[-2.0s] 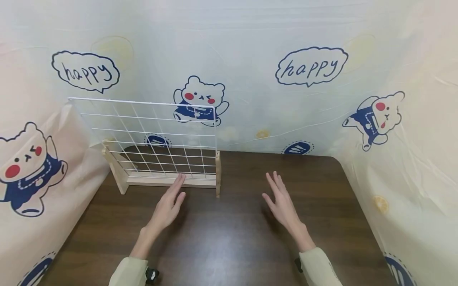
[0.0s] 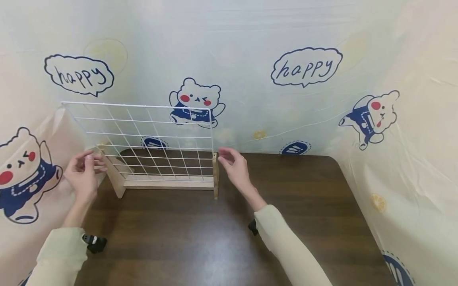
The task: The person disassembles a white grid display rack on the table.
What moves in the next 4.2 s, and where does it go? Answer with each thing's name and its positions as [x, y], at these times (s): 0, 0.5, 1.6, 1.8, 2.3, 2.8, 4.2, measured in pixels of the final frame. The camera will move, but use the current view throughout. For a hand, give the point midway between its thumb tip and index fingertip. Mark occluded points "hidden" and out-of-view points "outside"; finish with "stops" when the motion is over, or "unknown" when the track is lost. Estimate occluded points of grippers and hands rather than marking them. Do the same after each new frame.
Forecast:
left hand: [85, 153] [77, 140] [85, 138] [87, 138] [87, 138] [87, 138] [84, 136]
right hand: [212, 154] [207, 148] [203, 146] [204, 146] [203, 145] [203, 145] [201, 142]

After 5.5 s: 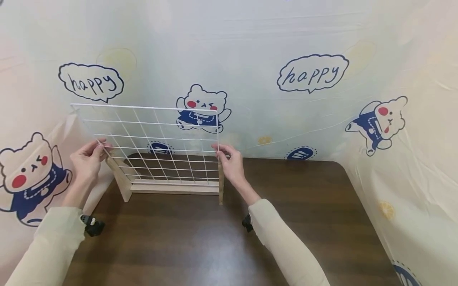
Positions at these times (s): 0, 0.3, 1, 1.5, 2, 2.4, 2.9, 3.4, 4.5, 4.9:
white wire grid panel: [162, 154] [162, 153] [161, 149] [160, 147] [158, 143] [158, 143] [156, 140] [155, 137] [152, 129] [152, 124]
left hand: [97, 141] [97, 140] [92, 136] [91, 134] [89, 131] [87, 129] [86, 127] [83, 125] [76, 114] [72, 109]
right hand: [208, 149] [208, 147] [208, 144] [208, 141] [208, 137] [208, 137] [208, 133] [206, 130] [207, 120] [207, 116]

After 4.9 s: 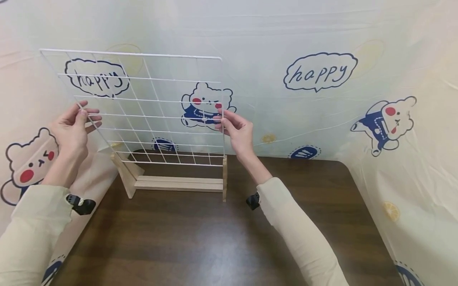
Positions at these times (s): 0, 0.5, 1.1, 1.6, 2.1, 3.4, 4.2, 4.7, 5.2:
white wire grid panel: [157, 121] [156, 118] [153, 112] [153, 107] [151, 105] [163, 113] [182, 121] [192, 129] [201, 137]
left hand: [79, 105] [76, 102] [67, 95] [64, 89] [58, 86] [81, 99] [103, 107] [116, 114] [130, 124]
right hand: [213, 114] [213, 111] [211, 105] [212, 101] [212, 98] [230, 105] [244, 114] [251, 123] [259, 131]

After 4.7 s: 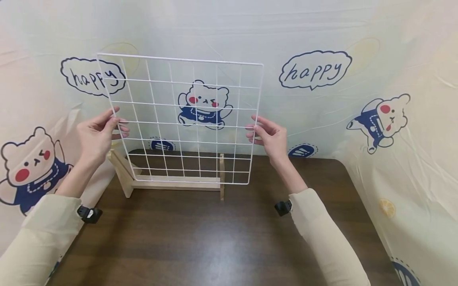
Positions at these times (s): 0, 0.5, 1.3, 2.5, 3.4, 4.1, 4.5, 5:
white wire grid panel: [188, 127] [197, 135] [206, 147] [230, 158] [249, 169] [261, 174] [268, 175] [279, 177]
left hand: [111, 112] [125, 123] [137, 137] [165, 144] [186, 153] [199, 157] [206, 158] [218, 160]
right hand: [246, 120] [254, 129] [260, 139] [280, 148] [298, 157] [309, 162] [316, 164] [326, 168]

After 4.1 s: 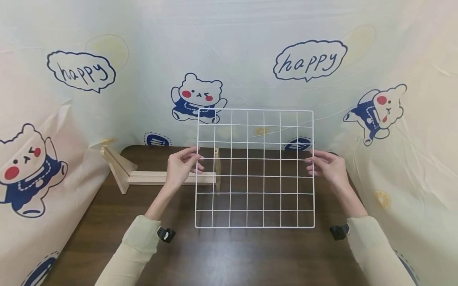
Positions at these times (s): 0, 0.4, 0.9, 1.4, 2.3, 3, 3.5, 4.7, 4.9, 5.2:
white wire grid panel: [255, 168] [263, 169] [274, 171] [282, 175] [288, 182] [290, 184] [289, 186] [289, 196] stops
left hand: [193, 152] [200, 153] [213, 154] [222, 157] [231, 168] [234, 173] [232, 177] [236, 183] stops
right hand: [304, 155] [311, 157] [321, 161] [329, 164] [334, 170] [333, 176] [329, 177] [326, 189] stops

